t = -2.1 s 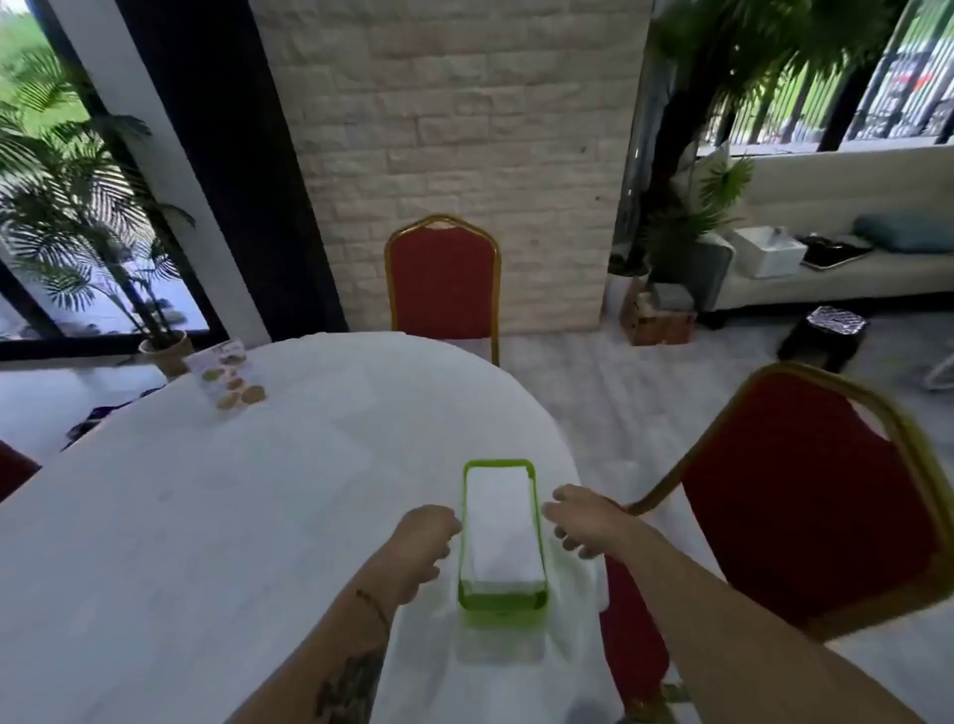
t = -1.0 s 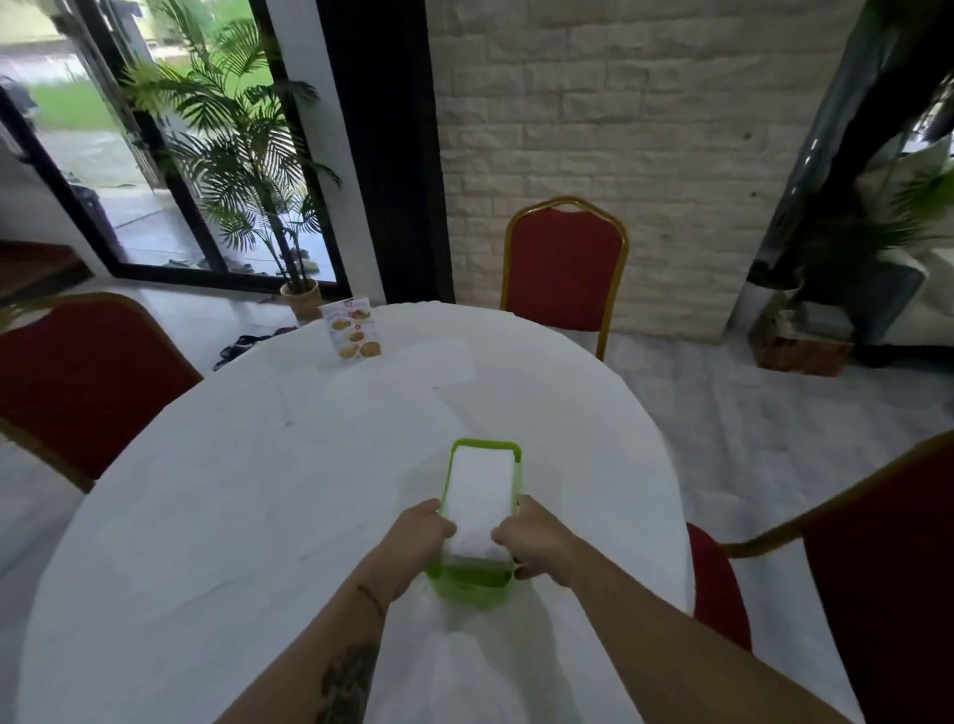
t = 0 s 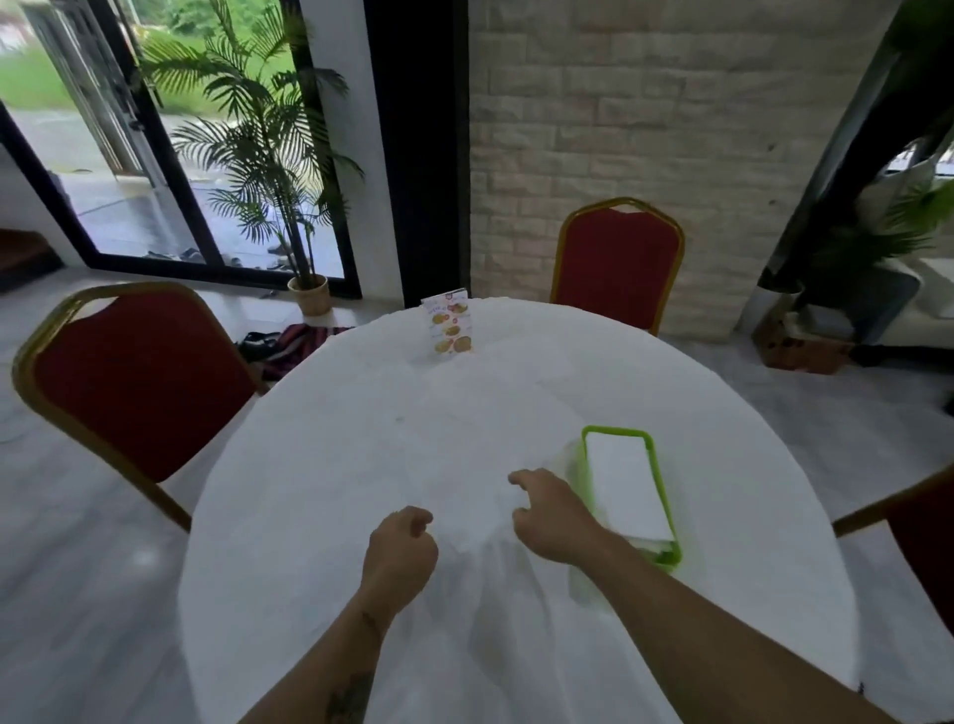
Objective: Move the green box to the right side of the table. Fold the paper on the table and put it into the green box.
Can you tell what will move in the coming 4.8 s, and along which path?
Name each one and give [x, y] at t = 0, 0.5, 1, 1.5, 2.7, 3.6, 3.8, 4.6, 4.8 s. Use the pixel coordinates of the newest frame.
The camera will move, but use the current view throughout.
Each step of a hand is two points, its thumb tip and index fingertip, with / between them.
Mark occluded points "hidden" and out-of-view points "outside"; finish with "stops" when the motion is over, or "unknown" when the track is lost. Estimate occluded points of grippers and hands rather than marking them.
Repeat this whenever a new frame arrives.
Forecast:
white paper napkin: [484, 481] [484, 481] [468, 491] [459, 512] [627, 475] [629, 480] [633, 483] stops
left hand: [417, 539]/[431, 515] [404, 589]/[408, 532] [397, 589]/[412, 532] [407, 565]/[416, 526] [546, 502]/[556, 467] [585, 529]/[599, 480] [595, 539]/[612, 495] stops
right hand: [521, 512]/[513, 477] [513, 517]/[526, 484] [517, 496]/[515, 486] [472, 533]/[483, 503] [656, 486]/[645, 487] [658, 494]/[646, 463] [661, 510]/[649, 492] [659, 512]/[658, 496] [667, 518]/[659, 491]

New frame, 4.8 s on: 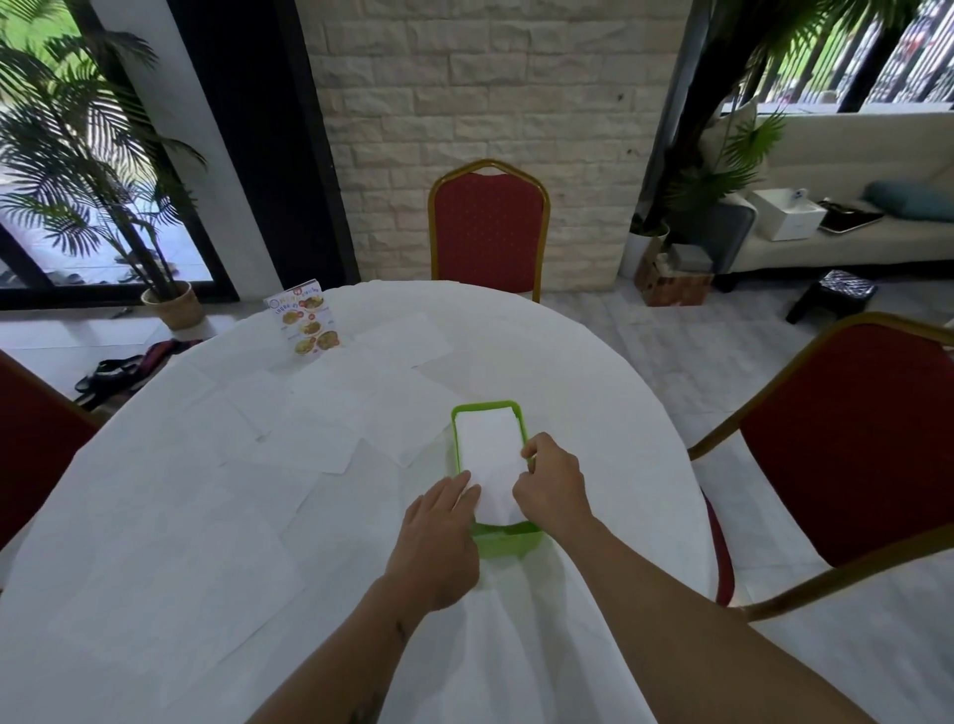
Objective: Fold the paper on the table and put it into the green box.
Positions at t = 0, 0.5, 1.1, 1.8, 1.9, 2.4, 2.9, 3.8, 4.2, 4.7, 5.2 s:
white paper napkin: [224, 594] [224, 594] [224, 594] [221, 605] [248, 590] [349, 585] [355, 622] [412, 515] [494, 465] [499, 460] [494, 452]
left hand: [467, 528]/[476, 476] [469, 544]/[477, 488] [296, 589]/[290, 545] [204, 644]/[214, 632] [216, 633]/[224, 626] [340, 646]/[347, 635] [282, 671]/[301, 632] [339, 545]/[360, 503] [459, 518]/[467, 483] [473, 514]/[473, 468] [476, 516]/[480, 476]
right hand: [532, 486]/[524, 459] [511, 505]/[507, 489] [383, 513]/[371, 492] [362, 603]/[348, 594] [361, 601]/[348, 589] [387, 589]/[376, 575] [372, 651]/[380, 596] [427, 490]/[431, 493] [530, 467]/[529, 463] [537, 462]/[535, 456] [509, 482]/[505, 449]

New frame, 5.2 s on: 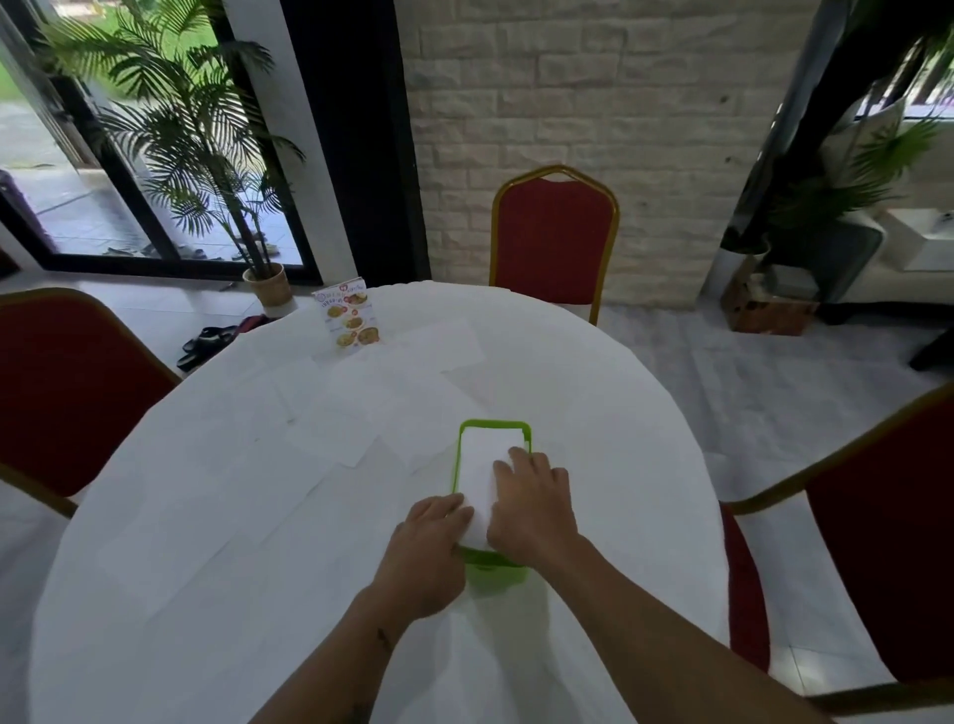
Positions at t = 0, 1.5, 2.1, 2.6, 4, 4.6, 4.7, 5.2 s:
white paper napkin: [489, 475] [471, 492] [471, 492] [471, 492] hidden hidden hidden hidden
white paper napkin: [152, 552] [165, 537] [207, 611] [228, 659] [407, 493] [489, 483] stops
left hand: [454, 538]/[470, 497] [138, 587]/[150, 583] [147, 687]/[158, 681] [148, 683]/[158, 679] [335, 552]/[351, 503] [421, 540]/[433, 494] [430, 536]/[443, 491] [433, 543]/[453, 512]
right hand: [495, 510]/[501, 474] [252, 605]/[266, 581] [258, 620]/[254, 635] [217, 695]/[237, 668] [424, 496]/[408, 507] [516, 489]/[510, 467] [518, 488]/[519, 465] [471, 527]/[482, 504]

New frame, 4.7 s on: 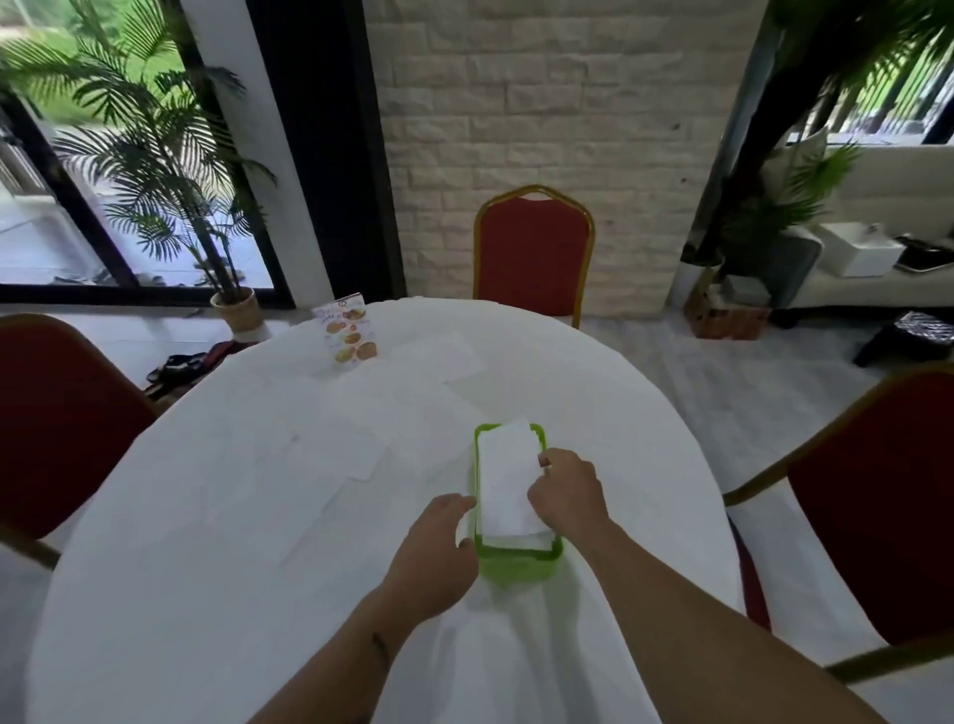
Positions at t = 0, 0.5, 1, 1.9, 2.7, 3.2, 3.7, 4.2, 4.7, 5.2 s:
white paper napkin: [273, 508] [273, 508] [273, 508] [296, 541] [275, 652] [296, 651] [302, 639] [452, 492] [512, 486] [509, 480]
left hand: [467, 535]/[473, 490] [469, 542]/[482, 512] [315, 567]/[317, 536] [260, 635]/[290, 587] [200, 696]/[231, 682] outside/[255, 660] [219, 703]/[262, 637] [346, 584]/[376, 525] [418, 592]/[442, 531] [484, 569]/[499, 518]
right hand: [544, 483]/[540, 462] [504, 524]/[509, 503] [396, 535]/[387, 513] [359, 611]/[358, 608] [275, 679]/[269, 677] [306, 672]/[331, 637] [311, 645]/[295, 641] [462, 492]/[453, 477] [543, 503]/[541, 478] [523, 536]/[520, 510]

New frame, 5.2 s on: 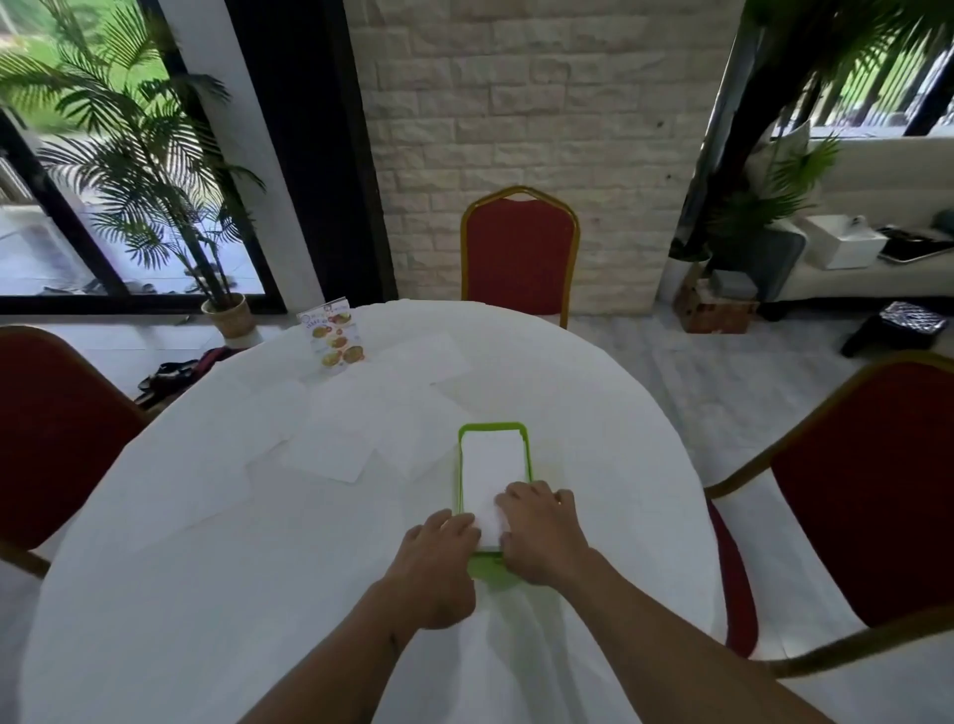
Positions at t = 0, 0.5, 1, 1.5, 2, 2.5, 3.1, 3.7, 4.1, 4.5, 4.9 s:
white paper napkin: [194, 500] [194, 500] [194, 500] [198, 483] [210, 523] [270, 594] [310, 607] [300, 602] [314, 546] [461, 487] [489, 481]
left hand: [465, 565]/[480, 515] [336, 537]/[354, 507] [173, 560]/[187, 524] [168, 528]/[172, 500] [183, 561]/[185, 560] [208, 650]/[219, 640] [201, 685]/[246, 636] [223, 695]/[279, 645] [254, 608]/[287, 567] [368, 536]/[393, 487] [430, 551]/[448, 496]
right hand: [503, 532]/[502, 507] [393, 491]/[390, 466] [251, 540]/[264, 514] [248, 554]/[262, 529] [249, 571]/[280, 556] [291, 606]/[293, 599] [296, 661]/[341, 620] [304, 625]/[298, 634] [327, 557]/[313, 554] [493, 490]/[489, 470] [525, 502]/[519, 481]

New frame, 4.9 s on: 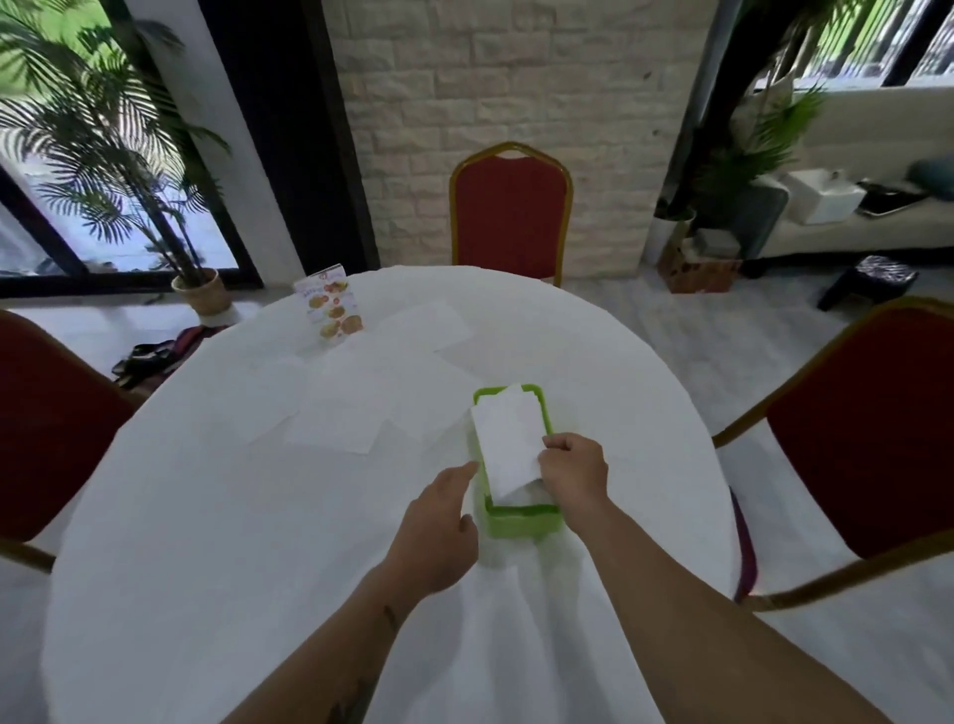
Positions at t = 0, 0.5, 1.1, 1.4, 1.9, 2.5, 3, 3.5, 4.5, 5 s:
white paper napkin: [337, 422] [337, 422] [337, 422] [337, 422] [337, 422] [337, 422] [336, 421] [342, 488] [305, 581] [299, 585]
left hand: [464, 514]/[476, 460] [480, 509]/[492, 453] [492, 511]/[508, 464] [498, 505]/[507, 453] [459, 484]/[481, 448] [350, 477]/[365, 452] [343, 482]/[353, 441] [315, 553]/[344, 529] [225, 660]/[266, 604] [230, 670]/[277, 607]
right hand: [552, 461]/[543, 441] [562, 462]/[549, 447] [546, 469]/[540, 445] [520, 479]/[518, 440] [514, 446]/[503, 412] [385, 473]/[382, 445] [397, 496]/[399, 468] [397, 502]/[387, 511] [333, 615]/[341, 568] [319, 591]/[305, 596]

